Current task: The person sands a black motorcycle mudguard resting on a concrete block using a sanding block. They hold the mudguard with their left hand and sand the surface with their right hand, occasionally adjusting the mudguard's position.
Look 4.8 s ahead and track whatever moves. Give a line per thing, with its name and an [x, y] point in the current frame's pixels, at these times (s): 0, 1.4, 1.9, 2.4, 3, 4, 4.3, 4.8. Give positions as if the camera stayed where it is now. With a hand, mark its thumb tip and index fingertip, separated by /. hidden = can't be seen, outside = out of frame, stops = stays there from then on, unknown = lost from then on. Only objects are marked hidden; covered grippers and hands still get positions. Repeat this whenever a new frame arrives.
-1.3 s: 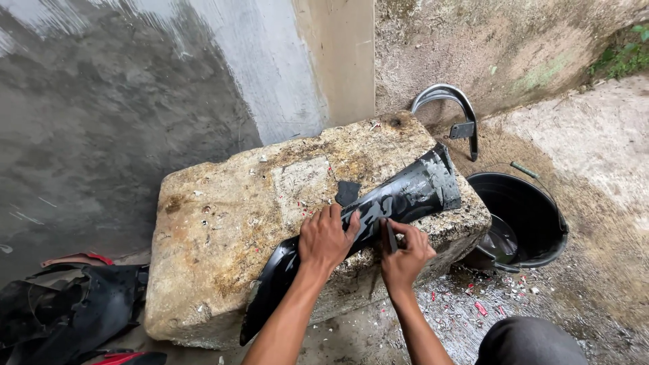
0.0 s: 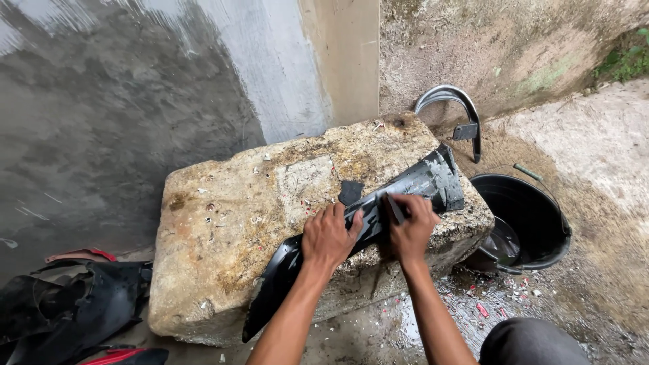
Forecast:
dark folded sandpaper pad: [393, 210] [391, 202] [392, 208] [393, 212] [399, 230] [399, 233] [394, 202] [395, 208]
right hand: [386, 202]/[388, 196] [387, 198]/[385, 191] [388, 200]/[389, 196] [389, 204]/[389, 199] [390, 219]/[392, 214] [391, 222]/[395, 220] [386, 199]/[389, 191] [389, 200]/[393, 195]

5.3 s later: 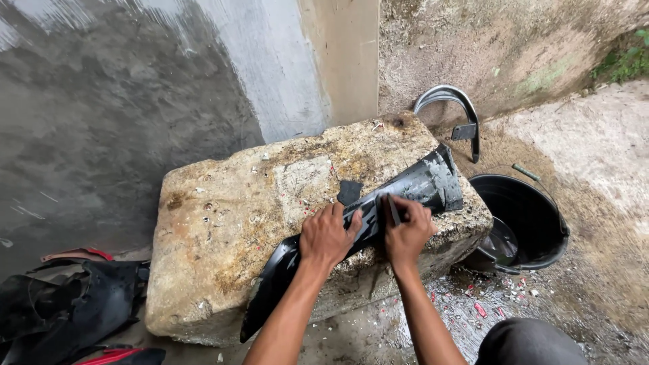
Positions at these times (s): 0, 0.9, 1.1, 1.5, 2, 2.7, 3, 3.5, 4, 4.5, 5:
dark folded sandpaper pad: [391, 211] [393, 215] [391, 232] [391, 213] [395, 209] [391, 236] [397, 218] [397, 215] [400, 217] stops
right hand: [388, 207]/[390, 201] [386, 204]/[392, 205] [384, 220]/[389, 221] [385, 200]/[392, 201] [388, 199]/[395, 199] [383, 223]/[389, 225] [388, 205]/[396, 209] [390, 202]/[397, 205] [391, 202]/[398, 206] [394, 202]/[401, 203] [397, 200]/[404, 202]

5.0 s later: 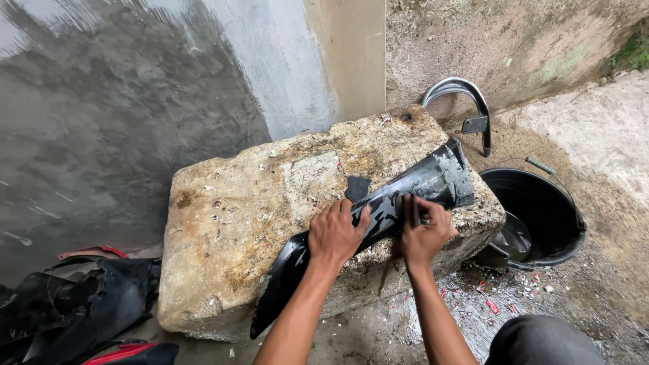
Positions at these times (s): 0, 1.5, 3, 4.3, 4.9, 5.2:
dark folded sandpaper pad: [414, 212] [413, 213] [411, 207] [397, 238] [397, 229] [398, 224]
right hand: [405, 197]/[413, 199] [405, 200]/[410, 200] [403, 194]/[410, 197] [387, 224]/[393, 227] [391, 219]/[393, 217] [392, 213]/[397, 214]

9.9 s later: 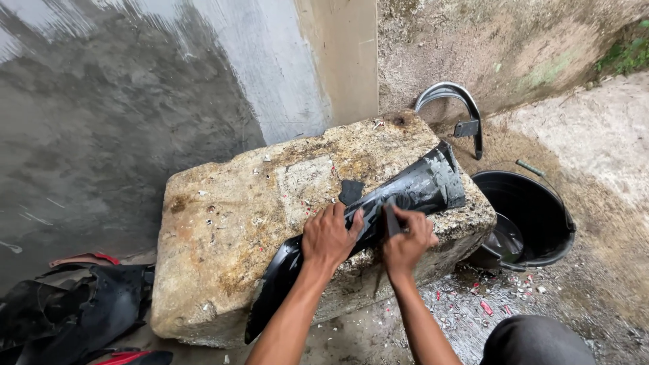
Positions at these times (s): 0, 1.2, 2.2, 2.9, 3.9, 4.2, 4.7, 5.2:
black motorcycle mudguard: [366, 215] [366, 214] [366, 214] [366, 213] [368, 215] [370, 213] [380, 208] [380, 208]
dark folded sandpaper pad: [391, 220] [391, 219] [392, 222] [388, 229] [447, 213] [448, 197] [448, 173] [440, 176]
left hand: [359, 216]/[341, 216] [358, 215]/[341, 218] [358, 216]/[340, 217] [357, 216]/[340, 218] [359, 216]/[341, 217] [369, 219]/[342, 214] [374, 199]/[362, 203] [394, 215]/[363, 199]
right hand: [393, 212]/[390, 208] [393, 214]/[390, 208] [392, 213]/[392, 210] [388, 220]/[386, 217] [432, 201]/[438, 202] [433, 191]/[444, 181] [442, 177]/[431, 158] [445, 184]/[434, 184]

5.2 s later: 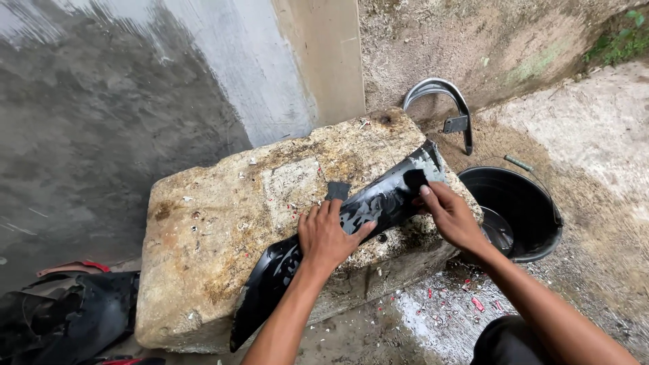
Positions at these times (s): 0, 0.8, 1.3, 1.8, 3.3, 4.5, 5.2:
left hand: [370, 222]/[340, 205] [335, 222]/[319, 223] stops
right hand: [419, 189]/[410, 188] [374, 246]/[355, 241] [377, 245]/[357, 240] [374, 249]/[355, 244] [375, 236]/[362, 231] [379, 230]/[367, 224] [380, 232]/[370, 227]

